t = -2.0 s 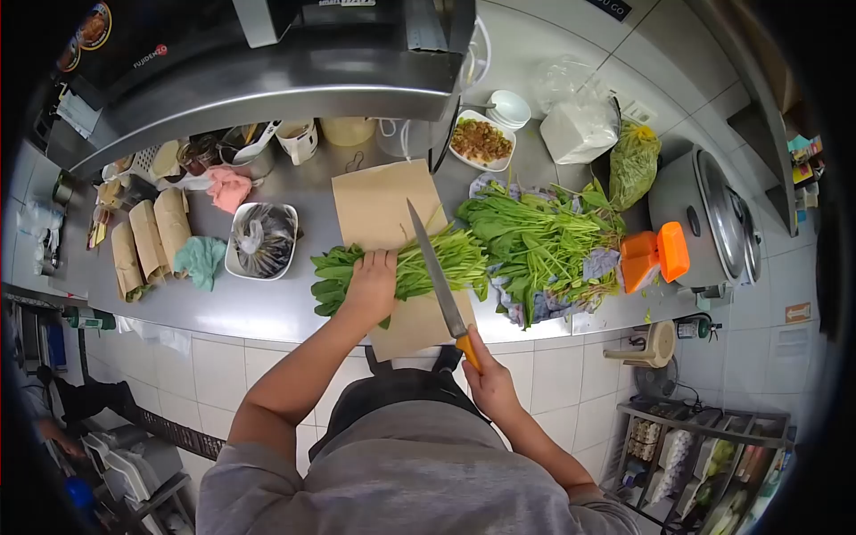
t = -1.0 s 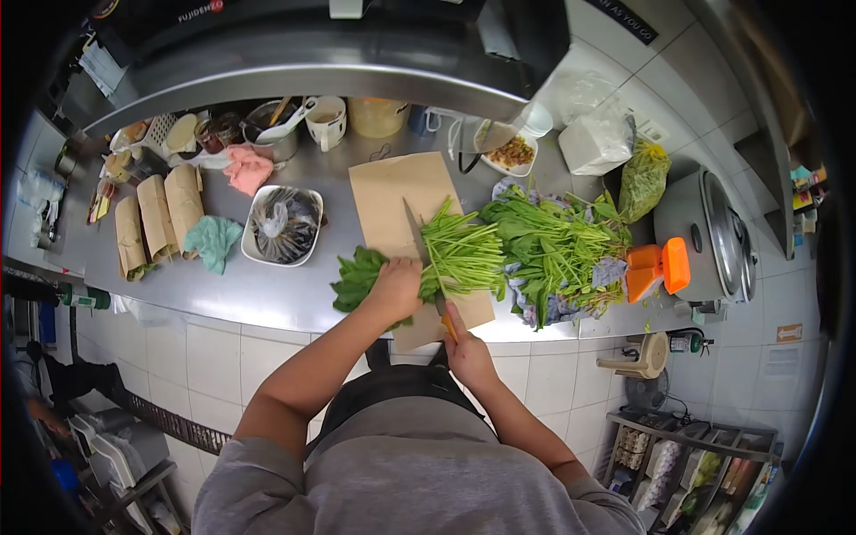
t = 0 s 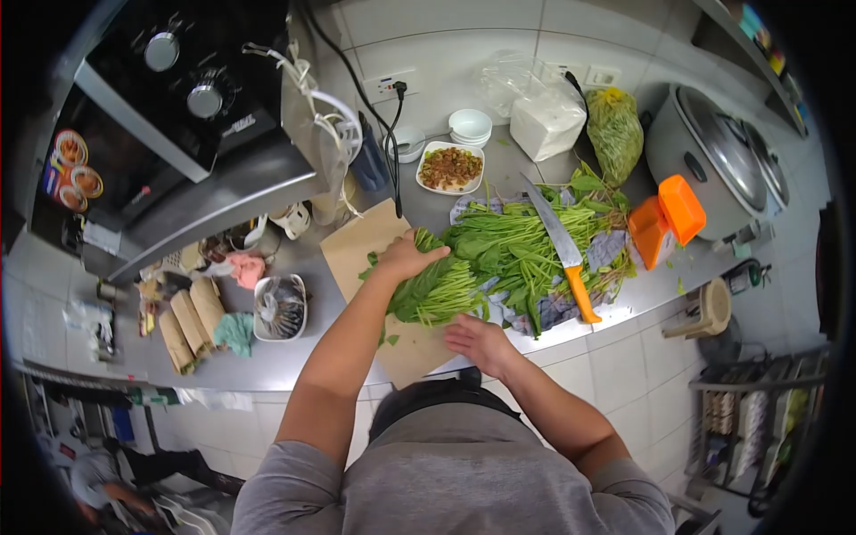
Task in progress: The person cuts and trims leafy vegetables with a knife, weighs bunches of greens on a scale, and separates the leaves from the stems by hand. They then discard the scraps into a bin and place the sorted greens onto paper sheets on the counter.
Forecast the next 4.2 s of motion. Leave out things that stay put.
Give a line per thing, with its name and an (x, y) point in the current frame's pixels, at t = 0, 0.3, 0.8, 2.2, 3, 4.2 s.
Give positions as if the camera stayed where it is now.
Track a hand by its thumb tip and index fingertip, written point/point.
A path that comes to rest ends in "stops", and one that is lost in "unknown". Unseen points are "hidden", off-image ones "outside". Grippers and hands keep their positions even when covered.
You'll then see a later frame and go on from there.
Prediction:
brown paper sheet: (391, 290) (391, 290) (391, 290) (389, 284) (402, 272) (397, 265)
thick bunch of leafy greens: (424, 281) (414, 287) (381, 294) (406, 304) (358, 293) (360, 263)
left hand: (446, 257)/(410, 230) (447, 260)/(423, 245) (408, 280)/(383, 255) (443, 293)/(422, 278) (394, 321)/(399, 290) (350, 293)/(367, 297)
right hand: (461, 317)/(454, 315) (433, 274)/(426, 272) (404, 314)/(409, 307) (414, 343)/(405, 331) (415, 277)/(414, 272) (416, 293)/(418, 274)

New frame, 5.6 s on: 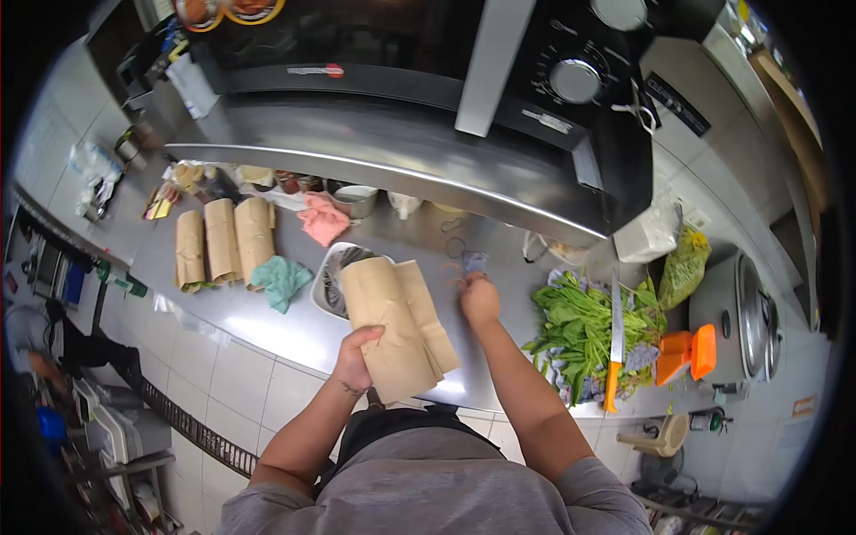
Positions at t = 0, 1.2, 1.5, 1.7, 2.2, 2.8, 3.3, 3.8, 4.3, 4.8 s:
brown paper sheet: (395, 325) (430, 308) (429, 301) (454, 276) (507, 345) (581, 380) (561, 369) (463, 342) (206, 235) (226, 226)
thick bunch of leafy greens: hidden hidden hidden (449, 260) (505, 304) (531, 323) (551, 337) (505, 299) hidden hidden
left hand: (377, 329)/(400, 323) (403, 347)/(433, 309) (435, 335)/(407, 266) (451, 345)/(399, 269) (493, 302)/(491, 297) (594, 377)/(591, 372) (569, 374)/(567, 378) (448, 402)/(439, 327) (214, 268)/(176, 246) (279, 296)/(278, 270)
right hand: (463, 283)/(468, 280) (467, 299)/(430, 285) (424, 326)/(428, 270) (413, 333)/(430, 269) (483, 363)/(513, 280) (552, 367)/(571, 314) (546, 356)/(566, 310) (447, 373)/(479, 302) (394, 340)/(404, 306) (428, 339)/(436, 316)

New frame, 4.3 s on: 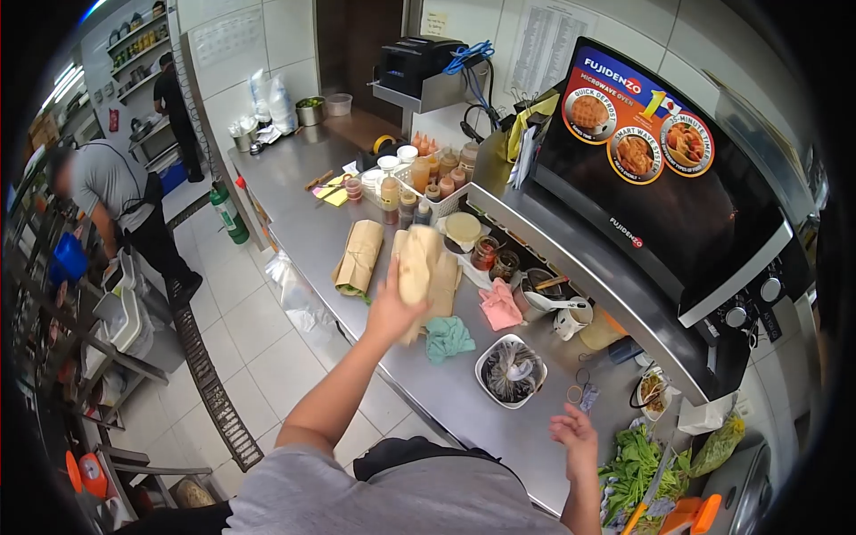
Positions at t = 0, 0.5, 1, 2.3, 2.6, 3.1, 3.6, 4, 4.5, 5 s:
orange-handled knife: (653, 487) (653, 487) (653, 487) (653, 487) (653, 487) (653, 487) (653, 487) (653, 487) (658, 491) (681, 515)
teal cloth: (448, 338) (448, 330) (426, 370) (445, 361) stops
small bluish plastic scrap: (588, 396) (588, 396) (588, 396) (573, 408) (616, 417) (626, 421) (595, 401) stops
red rubber band: hidden hidden (593, 413) (551, 411) (569, 441) (581, 397) stops
left hand: (430, 304)/(394, 258) (459, 354)/(472, 334) (439, 389)/(437, 383) (565, 468)/(554, 435) (585, 456)/(578, 458) (581, 431)/(575, 396) (523, 473)/(520, 458) (551, 470)/(552, 459) (652, 486)/(656, 477) (660, 474)/(666, 463)
right hand: (555, 429)/(566, 407) (582, 435)/(586, 422) (569, 441)/(569, 431) (594, 418)/(594, 415) (638, 428)/(639, 422) (636, 430)/(640, 423) (604, 475)/(616, 455) (628, 512)/(642, 502) (644, 520)/(658, 509) outside

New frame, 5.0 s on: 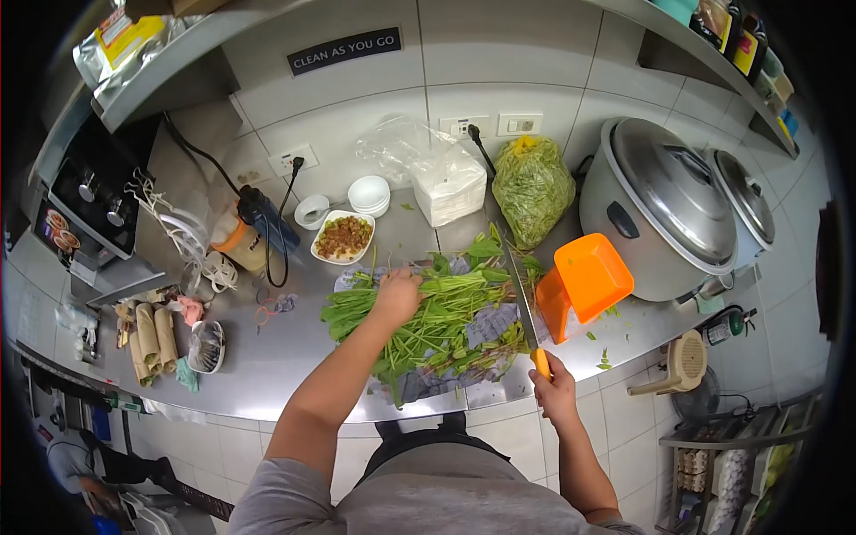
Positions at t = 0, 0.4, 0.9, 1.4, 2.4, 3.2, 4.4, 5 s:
orange-handled knife: (524, 316) (523, 310) (533, 331) (513, 344) (513, 350) (535, 348) (550, 377) (548, 409)
bunch of long-stemmed greens: (408, 294) (413, 291) (410, 281) (418, 316) (412, 305) (449, 254) (570, 248) (556, 253)
left hand: (419, 300)/(416, 283) (414, 306)/(411, 284) (416, 294)/(404, 277) (440, 340)/(416, 314) (456, 316)/(456, 307) (564, 260)/(557, 246) (606, 270)/(604, 262) (621, 400)/(631, 400)
right hand: (530, 373)/(537, 353) (532, 372)/(537, 352) (538, 389)/(545, 369) (531, 405)/(536, 372) (533, 412)/(538, 380) (542, 397)/(551, 365) (549, 420)/(557, 390) (546, 425)/(551, 403)

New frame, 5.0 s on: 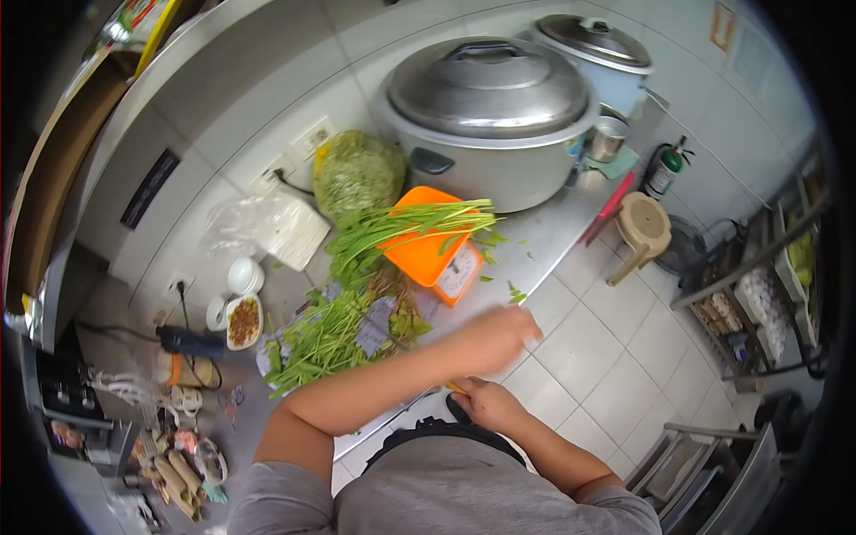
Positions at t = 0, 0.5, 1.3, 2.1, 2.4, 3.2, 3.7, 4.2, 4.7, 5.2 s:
orange-handled knife: (441, 384) (418, 344) (389, 353) (368, 383) (366, 380) (385, 362) (381, 362) (374, 362) (388, 368) (430, 355)
small bunch of leafy stalks: hidden (326, 337) (327, 346) (326, 354) (327, 354) (246, 334) (289, 322) (213, 297) (387, 211) (404, 216)
left hand: (513, 340)/(528, 332) (345, 338)/(334, 320) (319, 347)/(310, 333) (328, 350)/(322, 342) (334, 346)/(330, 342) (186, 297)/(193, 293) (265, 286)/(257, 279) (147, 283)/(156, 268) (376, 184)/(373, 168) (294, 260)/(290, 252)
right hand: (457, 397)/(449, 374) (456, 389)/(447, 358) (423, 397)/(414, 367) (411, 422)/(394, 394) (407, 420)/(393, 392) (429, 408)/(417, 378) (426, 408)/(414, 378) (419, 409)/(407, 379) (426, 412)/(415, 380) (467, 405)/(461, 372)

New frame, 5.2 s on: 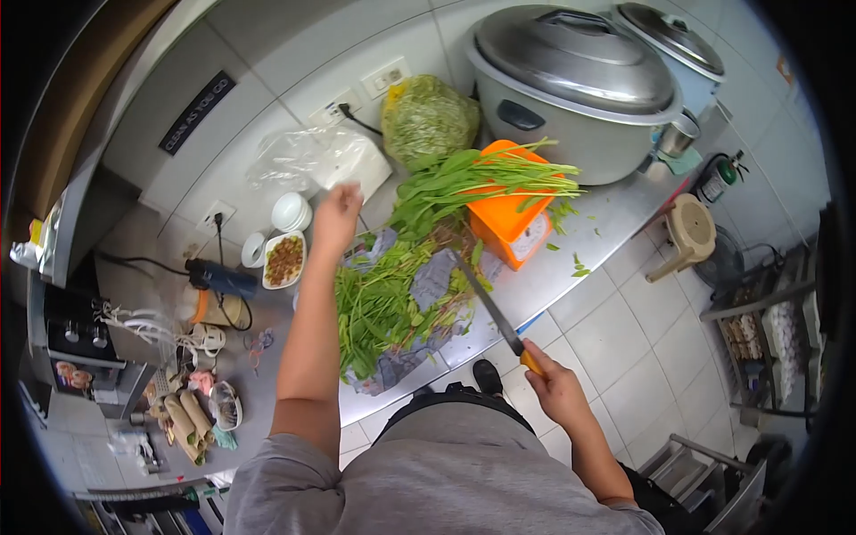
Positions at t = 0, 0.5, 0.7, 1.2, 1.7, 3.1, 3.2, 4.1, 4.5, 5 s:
orange-handled knife: (499, 317) (441, 318) (433, 323) (413, 347) (443, 336) (505, 315) (500, 315) (450, 306) (448, 294) (456, 298)
left hand: (361, 196)/(357, 187) (373, 295)/(371, 288) (360, 298)/(359, 289) (368, 300)/(366, 298) (447, 140)/(438, 131) (535, 150)/(528, 146) (543, 162)/(535, 151) (387, 262)/(375, 253) (399, 256)/(390, 254) (416, 255)/(401, 246)
right hand: (528, 375)/(529, 340) (482, 370)/(474, 337) (473, 375)/(465, 342) (454, 388)/(444, 357) (478, 385)/(471, 351) (531, 371)/(530, 339) (528, 366)/(526, 334) (489, 357)/(482, 324) (481, 346)/(475, 314) (484, 351)/(481, 317)

